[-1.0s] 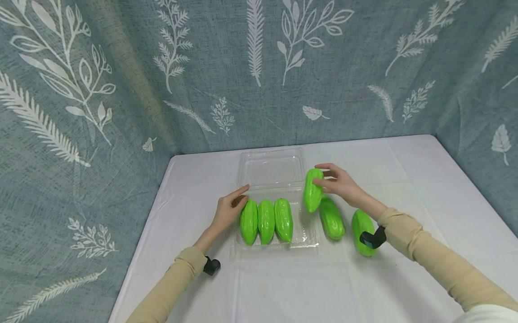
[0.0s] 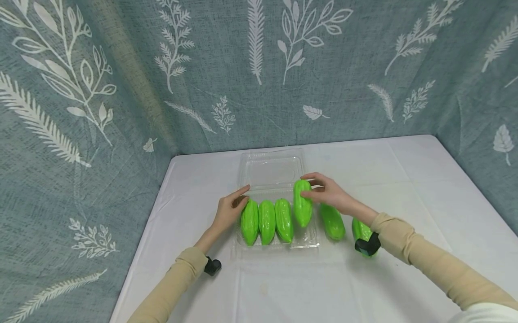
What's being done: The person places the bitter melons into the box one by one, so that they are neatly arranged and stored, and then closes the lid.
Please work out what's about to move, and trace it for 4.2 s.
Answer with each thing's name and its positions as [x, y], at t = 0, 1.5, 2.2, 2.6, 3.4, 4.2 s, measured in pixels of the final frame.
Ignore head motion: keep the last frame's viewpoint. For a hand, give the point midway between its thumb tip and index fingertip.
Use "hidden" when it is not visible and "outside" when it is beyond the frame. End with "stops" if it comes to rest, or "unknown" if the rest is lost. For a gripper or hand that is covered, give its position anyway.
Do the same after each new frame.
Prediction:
green bitter melon: [303, 203] [298, 217] stops
right hand: [290, 185] [281, 203] [285, 201] [285, 202] [290, 199] [312, 186]

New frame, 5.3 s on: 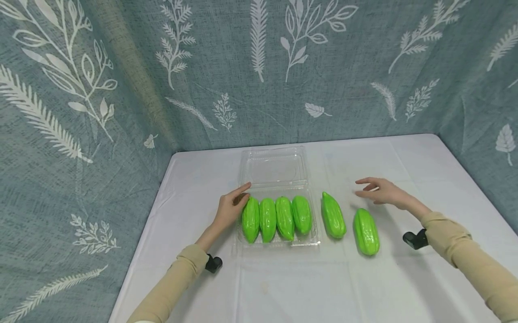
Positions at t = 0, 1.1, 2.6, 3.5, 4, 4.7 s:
green bitter melon: [366, 232] [366, 232] [366, 232] [364, 213] [365, 201] [352, 189]
right hand: [343, 188] [343, 215] [344, 214] [347, 195] [352, 184] [345, 174]

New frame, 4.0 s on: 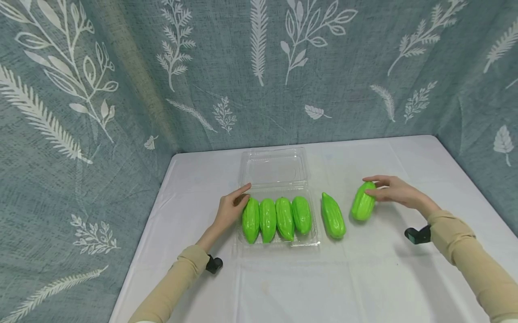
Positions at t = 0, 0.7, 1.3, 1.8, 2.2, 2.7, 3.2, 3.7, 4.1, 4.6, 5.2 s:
green bitter melon: [364, 202] [351, 190] [340, 182] [327, 182] [320, 186] [306, 189] [290, 194] [277, 199] [269, 206] [262, 216] [258, 217]
right hand: [351, 186] [344, 175] [335, 168] [322, 168] [314, 171] [299, 173] [284, 178] [270, 182] [260, 188] [251, 197] [247, 197]

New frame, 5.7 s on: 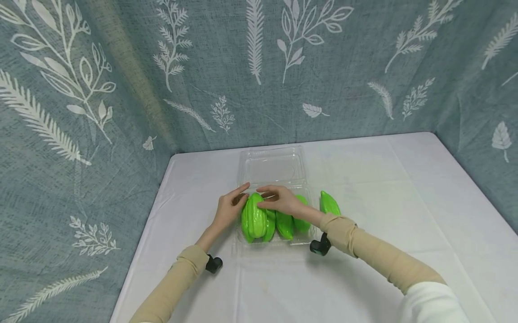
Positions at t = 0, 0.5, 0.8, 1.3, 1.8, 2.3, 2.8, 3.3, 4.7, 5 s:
right hand: [248, 196] [248, 197] [249, 197] [256, 194] [265, 196] [272, 189] [294, 173] [309, 172] [312, 203] [313, 203]

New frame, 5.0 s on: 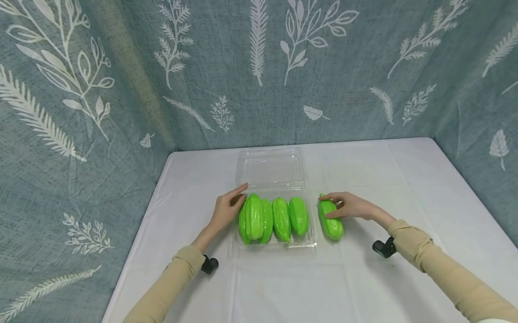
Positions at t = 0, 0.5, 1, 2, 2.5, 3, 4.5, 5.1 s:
green bitter melon: [330, 218] [332, 219] [332, 218] [337, 210] [337, 196] [341, 188] [314, 193] [303, 201]
right hand: [311, 207] [312, 206] [313, 206] [320, 196] [322, 183] [327, 176] [300, 180] [289, 187]

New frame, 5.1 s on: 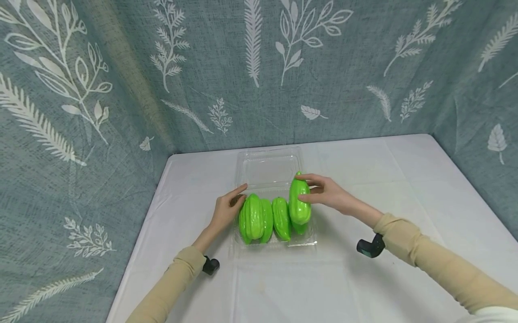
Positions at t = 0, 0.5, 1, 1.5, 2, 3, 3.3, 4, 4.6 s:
green bitter melon: [299, 200] [293, 207] [291, 215] stops
left hand: [237, 191] [237, 190] [237, 190] [237, 190] [237, 190] [237, 191] [237, 190] [237, 190] [224, 175]
right hand: [286, 187] [278, 195] [276, 202] [275, 201] [277, 200] [277, 201] [278, 200] [279, 198] [300, 173]

